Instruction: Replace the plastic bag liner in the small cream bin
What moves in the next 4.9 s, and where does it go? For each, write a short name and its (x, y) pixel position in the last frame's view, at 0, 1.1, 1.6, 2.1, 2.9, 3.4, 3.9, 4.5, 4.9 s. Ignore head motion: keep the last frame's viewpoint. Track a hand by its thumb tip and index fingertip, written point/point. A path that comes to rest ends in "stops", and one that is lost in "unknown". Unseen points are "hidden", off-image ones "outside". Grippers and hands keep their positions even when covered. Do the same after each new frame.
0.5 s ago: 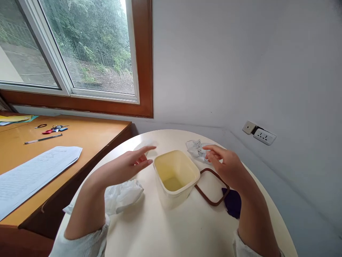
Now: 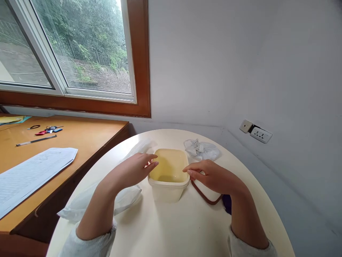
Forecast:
small cream bin: (169, 175) (168, 176) (167, 159) (168, 148) stops
white plastic bag with crumpled paper: (202, 150) (198, 149) (212, 135) (173, 204) (177, 194) (173, 188) (179, 193) (171, 201) (169, 193)
left hand: (159, 163)/(158, 165) (166, 193)/(169, 160) (170, 163)/(171, 160) (178, 165)/(188, 159) (175, 169)/(176, 170) (172, 168)/(172, 166) (180, 166)/(178, 167) (174, 163)/(166, 172) (171, 162)/(166, 169)
right hand: (191, 171)/(185, 177) (203, 145)/(200, 142) (228, 129)/(224, 123) (190, 175)/(181, 171) (185, 167)/(178, 163) (187, 169)/(179, 165) (187, 165)/(186, 167) (186, 170)/(184, 168) (190, 178)/(189, 178)

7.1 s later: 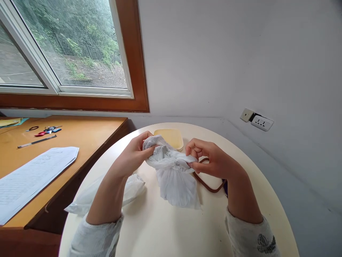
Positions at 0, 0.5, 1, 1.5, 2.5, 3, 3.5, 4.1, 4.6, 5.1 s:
white plastic bag with crumpled paper: (175, 173) (177, 184) (185, 200) (176, 194) (179, 199) (158, 191) (132, 152) (183, 120) (179, 125) (177, 131)
left hand: (159, 147)/(157, 147) (163, 162)/(170, 151) (182, 181)/(186, 169) (170, 181)/(167, 184) (181, 180)/(176, 183) (161, 181)/(162, 181) (106, 156)/(102, 154) (167, 114)/(165, 109) (169, 119)/(167, 112) (173, 123)/(173, 124)
right hand: (192, 164)/(189, 159) (191, 165)/(194, 159) (183, 168)/(183, 164) (187, 164)/(185, 155) (192, 169)/(188, 154) (204, 160)/(202, 153) (199, 157)/(191, 158) (223, 130)/(218, 121) (211, 131)/(208, 120) (209, 132)/(205, 122)

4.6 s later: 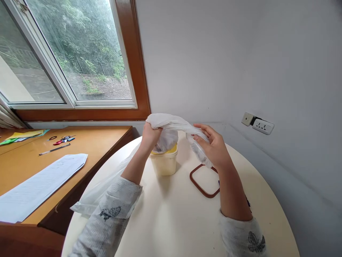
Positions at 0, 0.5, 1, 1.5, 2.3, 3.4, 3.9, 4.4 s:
white plastic bag with crumpled paper: (170, 131) (168, 136) (168, 137) (173, 139) (170, 142) (172, 148) stops
left hand: (162, 126)/(161, 120) (165, 130)/(167, 130) (169, 135)/(169, 130) (170, 141)/(169, 139) (166, 135)/(169, 137) (159, 160)/(155, 163) (157, 160)/(161, 161) (166, 144)/(168, 146)
right hand: (196, 136)/(194, 126) (194, 136)/(192, 127) (193, 137)/(191, 128) (194, 137)/(190, 128) (192, 140)/(187, 130) (187, 143)/(181, 132) (182, 142)/(177, 133) (184, 142)/(177, 132)

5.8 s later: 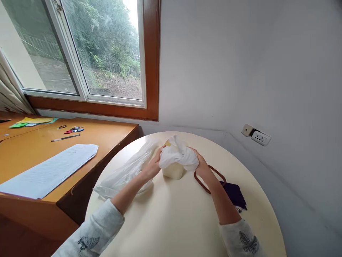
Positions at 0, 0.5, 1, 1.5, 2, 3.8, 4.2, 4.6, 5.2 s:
small cream bin: (174, 165) (182, 168) (188, 177) stops
white plastic bag with crumpled paper: (177, 154) (178, 164) (198, 147) (197, 122) (192, 132) (186, 152) (177, 155) (170, 167) (183, 167)
right hand: (186, 159)/(185, 147) (190, 171)/(187, 167) (222, 137)/(218, 136) (224, 86)/(220, 86) (205, 102)/(202, 105) (234, 159)/(224, 165) (239, 164)/(229, 169) (207, 173)/(200, 162) (216, 184)/(209, 189)

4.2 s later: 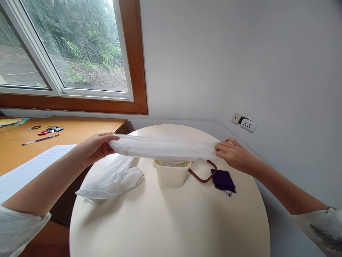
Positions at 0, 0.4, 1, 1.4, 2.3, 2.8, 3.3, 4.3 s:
small cream bin: (172, 171) (172, 171) (172, 171) (172, 171) (172, 171) (172, 171) (180, 172) (180, 172)
white plastic bag with crumpled paper: (167, 149) (158, 163) (172, 161) (170, 164) (172, 178) (173, 178) (172, 185) (175, 192)
right hand: (228, 152)/(219, 158) (197, 165)/(190, 154) (206, 174)/(199, 180) (212, 182)/(208, 187) (193, 155)/(190, 152) (187, 143)/(188, 150) (183, 154)/(188, 157) (200, 158)/(193, 147)

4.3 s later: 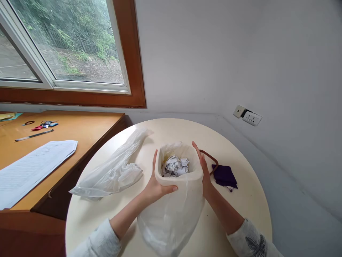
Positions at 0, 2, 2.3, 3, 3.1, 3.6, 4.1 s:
small cream bin: (178, 173) hidden hidden (169, 163) stops
white plastic bag with crumpled paper: (174, 191) hidden hidden (169, 180) stops
brown bin rim ring: (207, 163) (207, 163) (207, 163) (206, 163) (206, 162) (202, 155) (202, 149)

